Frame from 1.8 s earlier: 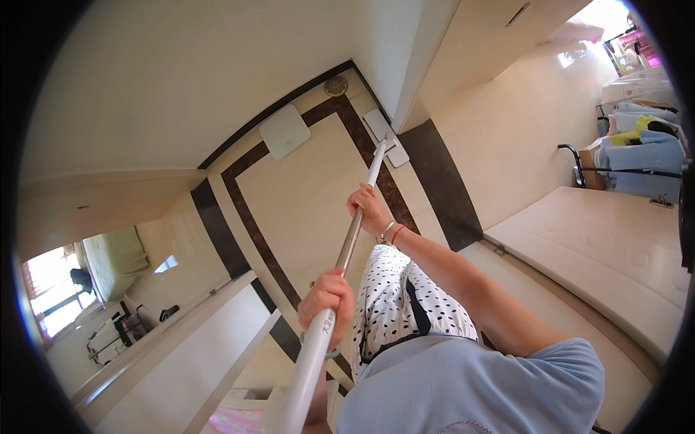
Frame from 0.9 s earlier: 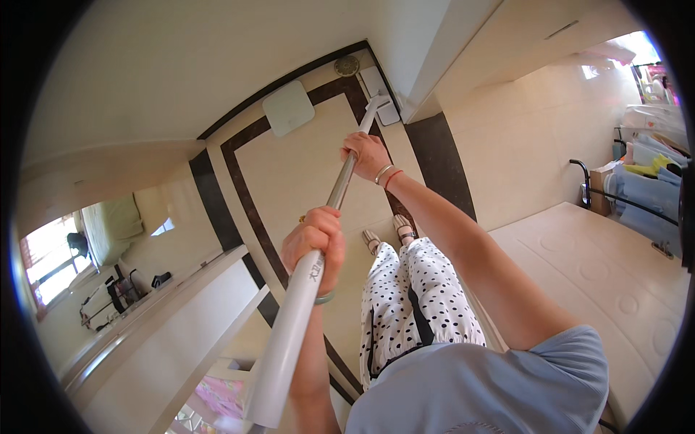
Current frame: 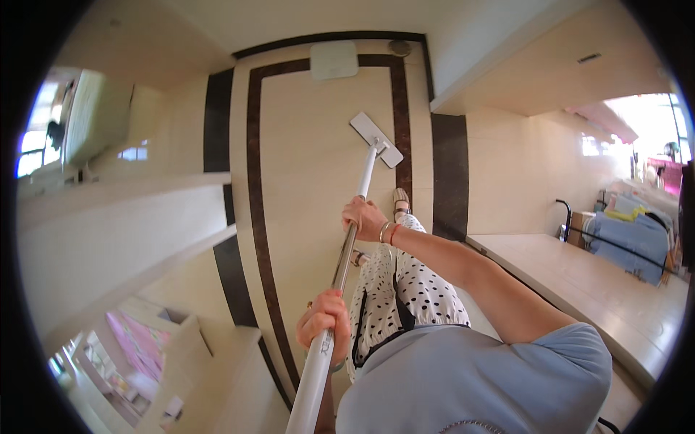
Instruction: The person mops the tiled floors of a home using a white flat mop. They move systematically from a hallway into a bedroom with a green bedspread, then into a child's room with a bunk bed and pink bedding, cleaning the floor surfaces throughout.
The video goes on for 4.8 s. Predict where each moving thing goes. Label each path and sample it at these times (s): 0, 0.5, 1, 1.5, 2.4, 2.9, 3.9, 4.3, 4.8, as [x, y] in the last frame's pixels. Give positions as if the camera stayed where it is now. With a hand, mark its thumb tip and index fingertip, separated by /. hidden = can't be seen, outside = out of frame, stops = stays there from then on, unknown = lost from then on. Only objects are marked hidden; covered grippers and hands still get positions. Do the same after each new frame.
white flat mop: [349, 244] [310, 352] [294, 350] [353, 252] [295, 374] [298, 381] [305, 336] [317, 385] [311, 390]
left hand: [341, 311]/[332, 329] [311, 410]/[312, 420] [295, 414]/[290, 419] [348, 306]/[337, 317] [296, 430]/outside [310, 430]/outside [312, 384]/[312, 393] [327, 429]/outside [323, 429]/outside
right hand: [349, 228]/[351, 228] [316, 333]/[318, 332] [308, 322]/[310, 321] [359, 220]/[366, 217] [305, 351]/[307, 349] [309, 354]/[310, 353] [309, 300]/[309, 301] [323, 357]/[322, 358] [320, 363]/[319, 362]

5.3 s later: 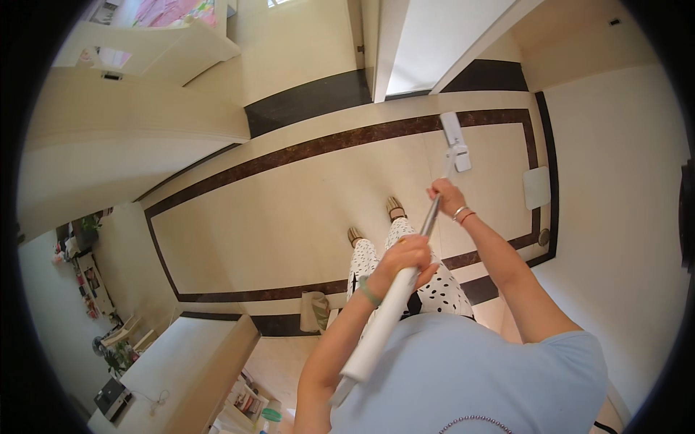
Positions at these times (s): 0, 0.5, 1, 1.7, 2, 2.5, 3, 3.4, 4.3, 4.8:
white flat mop: [432, 214] [427, 179] [306, 250] [406, 192] [396, 207] [273, 215] [294, 183] [291, 168] [289, 16] outside
left hand: [434, 265]/[422, 268] [426, 219]/[419, 222] [309, 334]/[301, 347] [396, 231]/[380, 232] [378, 245]/[366, 244] [238, 293]/[230, 298] [284, 252]/[266, 264] [281, 224]/[260, 242] [287, 9]/[262, 7] outside
right hand: [429, 192]/[435, 194] [425, 169]/[428, 171] [307, 239]/[306, 237] [409, 176]/[417, 180] [408, 189]/[411, 190] [287, 202]/[288, 203] [296, 168]/[307, 156] [304, 155]/[303, 148] [296, 30]/[296, 33] outside

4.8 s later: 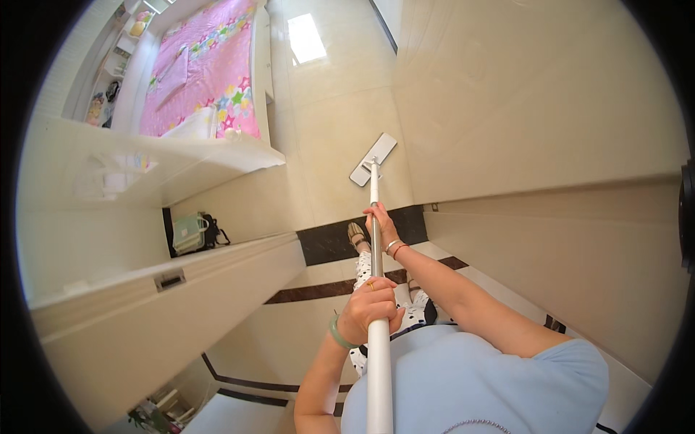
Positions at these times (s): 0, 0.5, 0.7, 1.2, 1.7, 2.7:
white flat mop: [377, 239] [327, 164] [326, 131] [331, 50] [327, 13] outside
left hand: [401, 310]/[385, 318] [329, 200]/[308, 202] [321, 156]/[301, 156] [330, 40]/[317, 39] outside outside
right hand: [365, 219]/[363, 216] [336, 150]/[335, 152] [332, 125]/[332, 127] [334, 61]/[335, 65] [338, 38]/[334, 33] outside

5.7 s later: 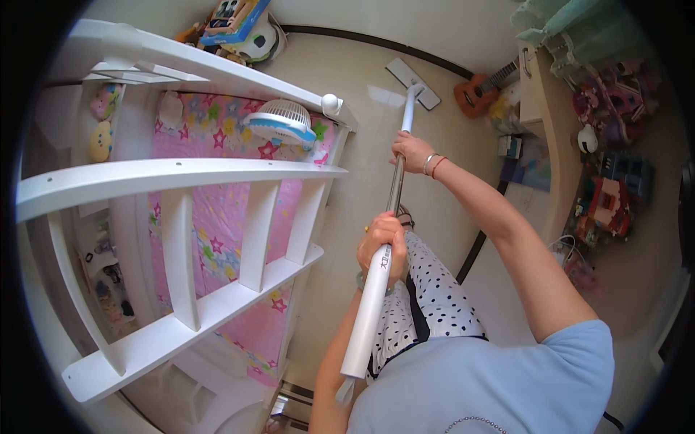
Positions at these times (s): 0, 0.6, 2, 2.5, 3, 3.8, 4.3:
white flat mop: [397, 178] [358, 334] [395, 273] [354, 377] [365, 330] [374, 285] [342, 394]
left hand: [397, 230]/[394, 239] [352, 392]/[351, 397] [387, 337]/[385, 344] [352, 433]/outside [358, 396]/[354, 401] [364, 348]/[360, 357] outside
right hand: [397, 161]/[397, 157] [366, 305]/[361, 302] [399, 242]/[397, 242] [356, 356]/[358, 350] [374, 297]/[372, 297] [383, 254]/[378, 252] [346, 373]/[350, 368]

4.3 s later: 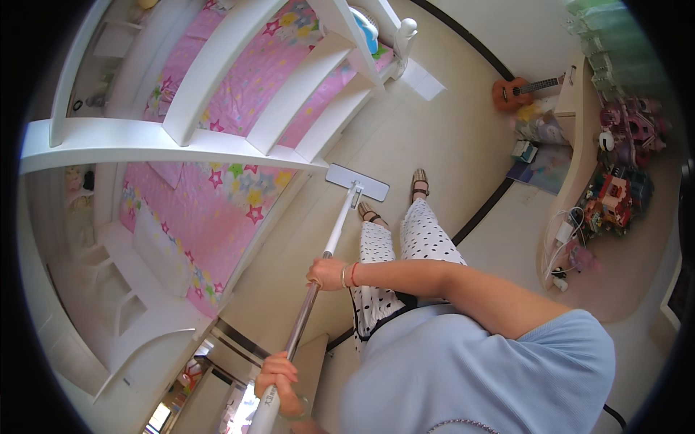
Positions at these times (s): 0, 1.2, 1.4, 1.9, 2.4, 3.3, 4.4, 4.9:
white flat mop: [307, 304] [385, 174] [345, 233] [296, 326] [378, 180] [386, 226] [446, 178] [450, 231]
left hand: [283, 373]/[283, 380] [372, 226]/[366, 232] [323, 303]/[321, 308] [263, 390]/[270, 394] [345, 234]/[343, 243] [361, 284]/[353, 290] [443, 222]/[439, 228] [440, 276]/[435, 282]
right hand: [312, 287]/[318, 282] [391, 160]/[391, 158] [357, 215]/[355, 212] [313, 307]/[312, 304] [389, 169]/[385, 167] [387, 210]/[388, 210] [442, 165]/[440, 164] [448, 208]/[447, 211]

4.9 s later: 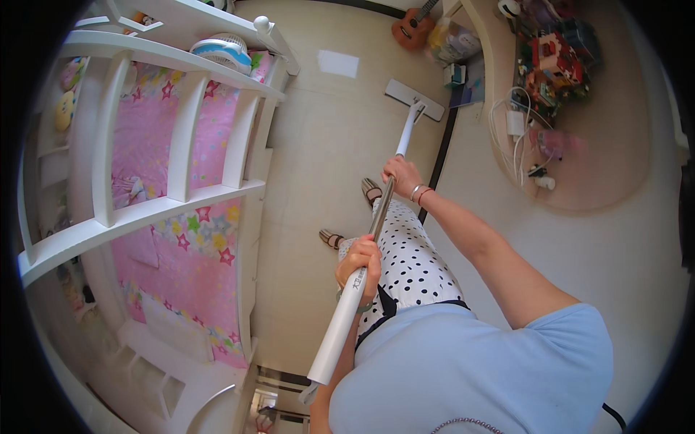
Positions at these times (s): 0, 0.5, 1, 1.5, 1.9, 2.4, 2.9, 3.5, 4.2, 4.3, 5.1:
white flat mop: [386, 199] [325, 283] [284, 323] [367, 232] [311, 265] [292, 373] [297, 340] [365, 275] [276, 368] [278, 370] [324, 287]
left hand: [376, 255]/[372, 264] [305, 353]/[300, 359] [283, 404]/[276, 406] [365, 305]/[361, 313] [301, 338]/[298, 344] outside [293, 414]/[294, 415] [360, 339]/[356, 347] [278, 427]/[274, 430] [285, 430]/[281, 433] [321, 356]/[318, 363]
right hand: [387, 176]/[387, 179] [329, 251]/[332, 253] [292, 299]/[294, 295] [369, 201]/[370, 202] [324, 231]/[320, 231] [301, 349]/[299, 349] [309, 310]/[305, 309] [372, 235]/[370, 237] [280, 337]/[282, 337] [279, 343]/[282, 342] [331, 246]/[330, 247]

